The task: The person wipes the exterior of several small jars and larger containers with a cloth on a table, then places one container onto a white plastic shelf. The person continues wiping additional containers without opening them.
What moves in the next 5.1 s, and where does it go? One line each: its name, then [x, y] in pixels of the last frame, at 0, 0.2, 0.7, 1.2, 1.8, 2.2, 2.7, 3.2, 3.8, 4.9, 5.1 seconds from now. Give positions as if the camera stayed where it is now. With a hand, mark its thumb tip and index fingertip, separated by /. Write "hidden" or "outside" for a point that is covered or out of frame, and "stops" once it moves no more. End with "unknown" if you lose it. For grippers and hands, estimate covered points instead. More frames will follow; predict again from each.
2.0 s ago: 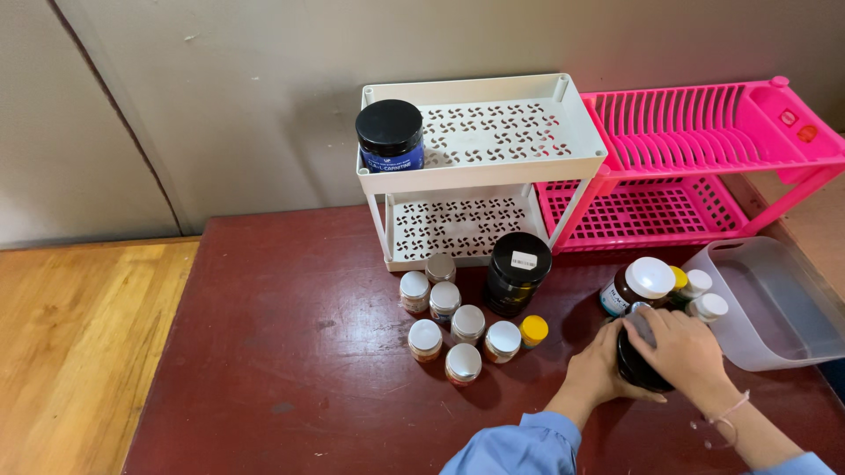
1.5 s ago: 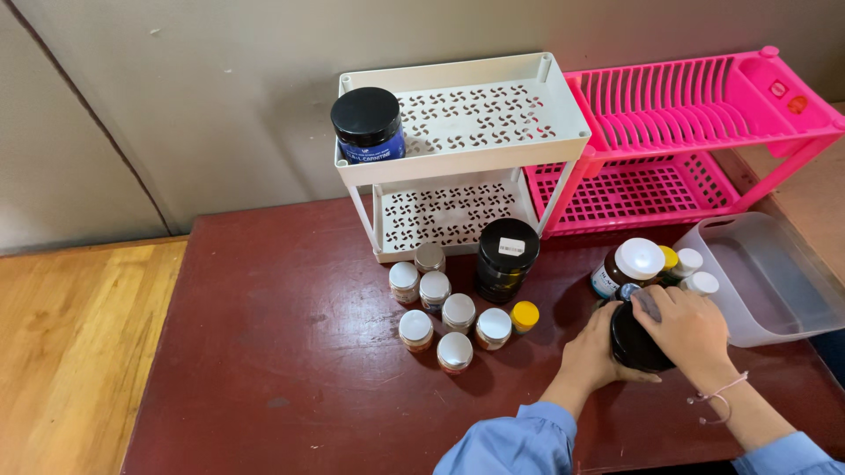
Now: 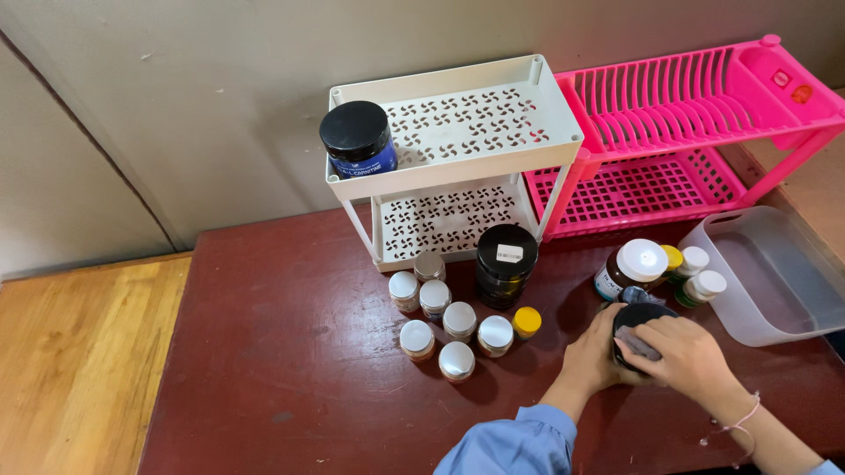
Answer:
large black jar with black lid: [640, 338] [645, 344] [641, 347] [642, 339] [608, 341] [596, 342] [596, 339] [607, 343] [619, 339] [611, 364] [599, 372]
gray cloth: [636, 344] [658, 309] [652, 325] [649, 342] [686, 330] [653, 335] [625, 351] [628, 354] [636, 353] [642, 364] [623, 375]
left hand: [650, 383]/[618, 310] [656, 391]/[619, 310] [656, 391]/[620, 307] [658, 388]/[621, 308] [618, 381]/[565, 294] [610, 380]/[564, 306] [615, 339]/[574, 294] [626, 355]/[604, 304] [637, 347]/[622, 298] [619, 381]/[597, 302] [630, 343]/[573, 307]
right hand: [621, 345]/[640, 340] [641, 306]/[661, 310] [637, 323]/[653, 318] [636, 345]/[647, 336] [680, 306]/[668, 300] [658, 324]/[664, 314] [625, 366]/[633, 326] [643, 355]/[637, 328] [658, 343]/[647, 326] [613, 391]/[639, 328] [592, 399]/[630, 340]

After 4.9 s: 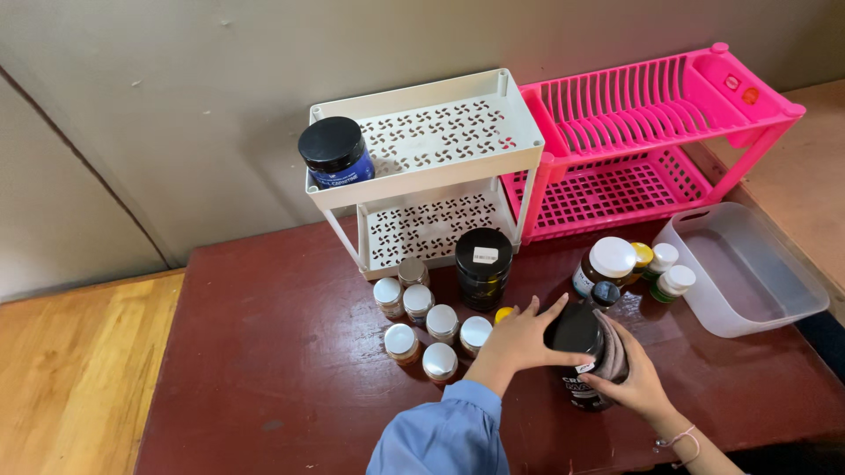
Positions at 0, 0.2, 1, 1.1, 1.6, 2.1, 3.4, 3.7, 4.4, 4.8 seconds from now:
large black jar with black lid: [581, 354] [572, 363] [582, 359] [579, 354] [565, 355] [582, 357] [615, 359] [626, 374] [600, 363] [594, 357]
gray cloth: [611, 352] [594, 364] [609, 376] [603, 368] [582, 360] [609, 364] [635, 370] [657, 385] [625, 374] [614, 361]
left hand: [586, 368]/[566, 296] [597, 332]/[546, 302] [593, 375]/[598, 322] [586, 373]/[592, 321] [567, 377]/[564, 323] [586, 378]/[589, 330] [638, 363]/[617, 308] [639, 377]/[636, 327] [616, 372]/[615, 320] [608, 359]/[601, 308]
right hand: [585, 379]/[607, 318] [567, 389]/[599, 330] [619, 338]/[611, 326] [615, 338]/[609, 329] [591, 344]/[587, 332] [621, 335]/[621, 338] [647, 340]/[644, 335] [663, 344]/[656, 342] [629, 339]/[619, 335] [626, 334]/[616, 328]

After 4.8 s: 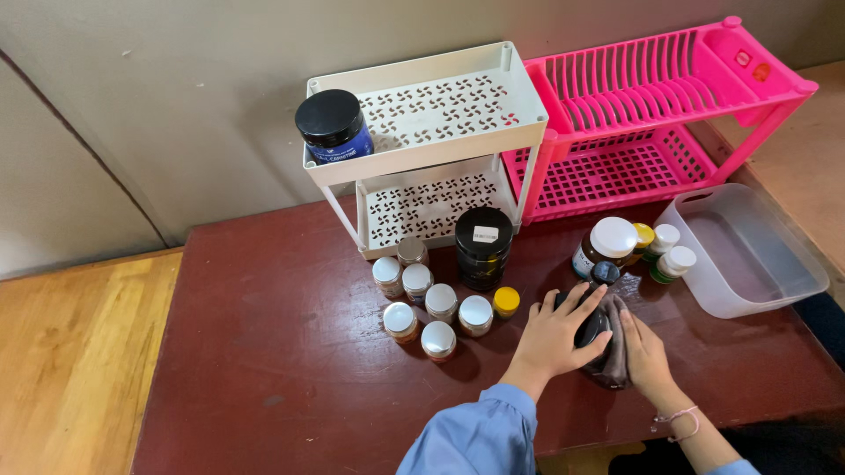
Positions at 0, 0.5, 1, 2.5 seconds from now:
large black jar with black lid: [594, 338] [599, 334] [612, 337] [603, 341]
gray cloth: [614, 343] [617, 335] [642, 346] [659, 359]
left hand: [608, 339]/[603, 289] [618, 328]/[604, 278] [638, 332]/[630, 284] [657, 360]/[648, 305]
right hand: [626, 317]/[617, 311] [628, 308]/[618, 298] [651, 311]/[632, 308] [654, 328]/[642, 311]

